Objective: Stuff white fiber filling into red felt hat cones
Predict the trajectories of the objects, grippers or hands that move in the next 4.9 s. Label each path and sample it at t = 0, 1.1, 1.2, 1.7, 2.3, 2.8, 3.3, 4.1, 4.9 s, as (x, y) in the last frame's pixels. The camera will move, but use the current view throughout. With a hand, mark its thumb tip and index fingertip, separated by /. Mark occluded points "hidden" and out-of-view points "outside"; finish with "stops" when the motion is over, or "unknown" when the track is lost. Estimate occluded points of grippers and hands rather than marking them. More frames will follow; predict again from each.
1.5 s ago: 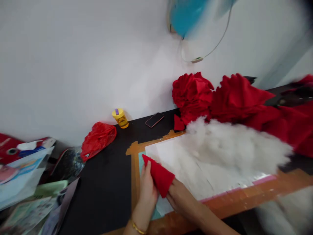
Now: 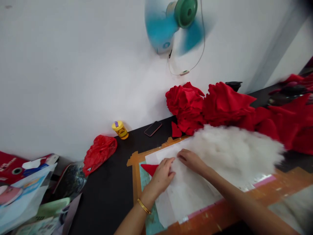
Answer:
clump of white fiber filling: hidden (181, 163) (177, 162) (177, 164) (186, 171) (184, 171) (182, 171) (186, 169) (186, 172)
left hand: (173, 173)/(177, 159) (176, 159)/(177, 162) (176, 162)/(175, 161) (172, 166)/(175, 162) (182, 164)/(182, 163) (183, 166)/(182, 163) (180, 163)/(179, 163) (181, 170)/(180, 161) (173, 173)/(172, 163)
right hand: (182, 157)/(177, 156) (190, 157)/(189, 158) (191, 155)/(191, 156) (192, 155)/(193, 156) (188, 161)/(187, 161) (185, 162)/(184, 162) (187, 171)/(184, 166) (190, 167)/(186, 165) (199, 179)/(194, 158)

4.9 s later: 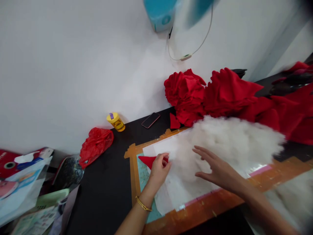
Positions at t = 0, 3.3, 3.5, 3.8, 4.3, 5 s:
red felt hat cone: (150, 162) (169, 178) (164, 178) (158, 177) (151, 177) (144, 175)
clump of white fiber filling: (184, 163) hidden hidden hidden hidden (154, 176)
left hand: (170, 164)/(170, 155) (166, 169)/(154, 162) unknown
right hand: (197, 170)/(192, 150) (163, 174)/(158, 174) unknown

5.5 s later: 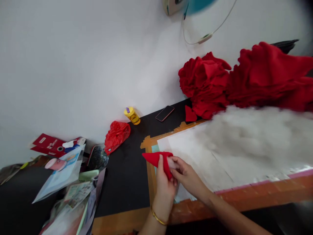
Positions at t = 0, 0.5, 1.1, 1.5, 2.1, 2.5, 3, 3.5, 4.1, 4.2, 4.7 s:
red felt hat cone: (161, 161) (164, 162) (166, 160) (171, 163) (164, 164) (167, 164) (166, 163) (168, 165) (168, 165) (168, 165) (169, 163)
left hand: (162, 155)/(169, 159) (165, 156)/(170, 156) (167, 157)/(173, 156) (170, 159)/(178, 156) (154, 154)/(160, 154) (162, 158)/(167, 155) (160, 157)/(164, 153) (172, 164)/(170, 156) (159, 156)/(160, 150) (158, 154)/(160, 151) (162, 158)/(164, 153)
right hand: (172, 169)/(168, 160) (176, 166)/(174, 164) (180, 177)/(171, 160) (181, 169)/(177, 169) (180, 182)/(169, 175) (177, 186)/(166, 179) (176, 181)/(167, 167) (173, 186)/(167, 178) (177, 165)/(179, 176) (178, 165)/(176, 170) (181, 175)/(173, 172)

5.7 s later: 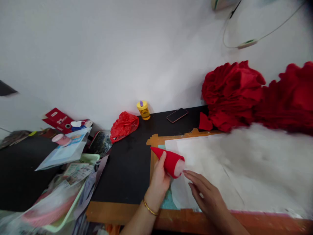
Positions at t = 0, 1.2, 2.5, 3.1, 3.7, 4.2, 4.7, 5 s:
red felt hat cone: (170, 161) (194, 172) hidden hidden hidden hidden hidden hidden
red felt hat cone: (205, 123) (205, 123) (205, 123) (205, 123) (182, 144) (180, 156) (183, 160) (183, 160)
clump of white fiber filling: (179, 168) (195, 188) hidden hidden hidden hidden hidden hidden
left hand: (166, 151)/(167, 151) (191, 166)/(194, 165) (193, 175)/(189, 171) (197, 172)/(197, 174) (180, 154)/(176, 145) (176, 162)/(180, 154) (195, 174)/(196, 158) (220, 166)/(216, 149)
right hand: (191, 184)/(182, 174) (200, 160)/(193, 160) unknown

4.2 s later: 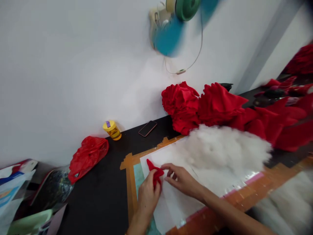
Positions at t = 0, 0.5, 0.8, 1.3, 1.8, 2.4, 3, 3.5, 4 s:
red felt hat cone: (156, 173) (157, 177) (156, 179) (156, 179) (156, 179) (156, 179) (158, 176) (160, 176) (172, 177)
small tuft of white fiber filling: hidden hidden hidden (164, 165) (168, 183) (175, 194) (187, 183) hidden hidden
left hand: (153, 182)/(156, 171) (171, 187)/(170, 170) (189, 170)/(184, 155) (164, 167)/(166, 172) (169, 191)/(165, 175) (171, 196)/(175, 196) (161, 184)/(165, 184) (162, 173)/(166, 172) (173, 189)/(167, 176)
right hand: (170, 176)/(164, 167) (185, 160)/(186, 163) (187, 166)/(188, 169) (190, 160)/(184, 155) (173, 182)/(172, 184) (179, 198)/(174, 191) (187, 184)/(191, 187) (170, 178)/(163, 178) (171, 181)/(166, 183)

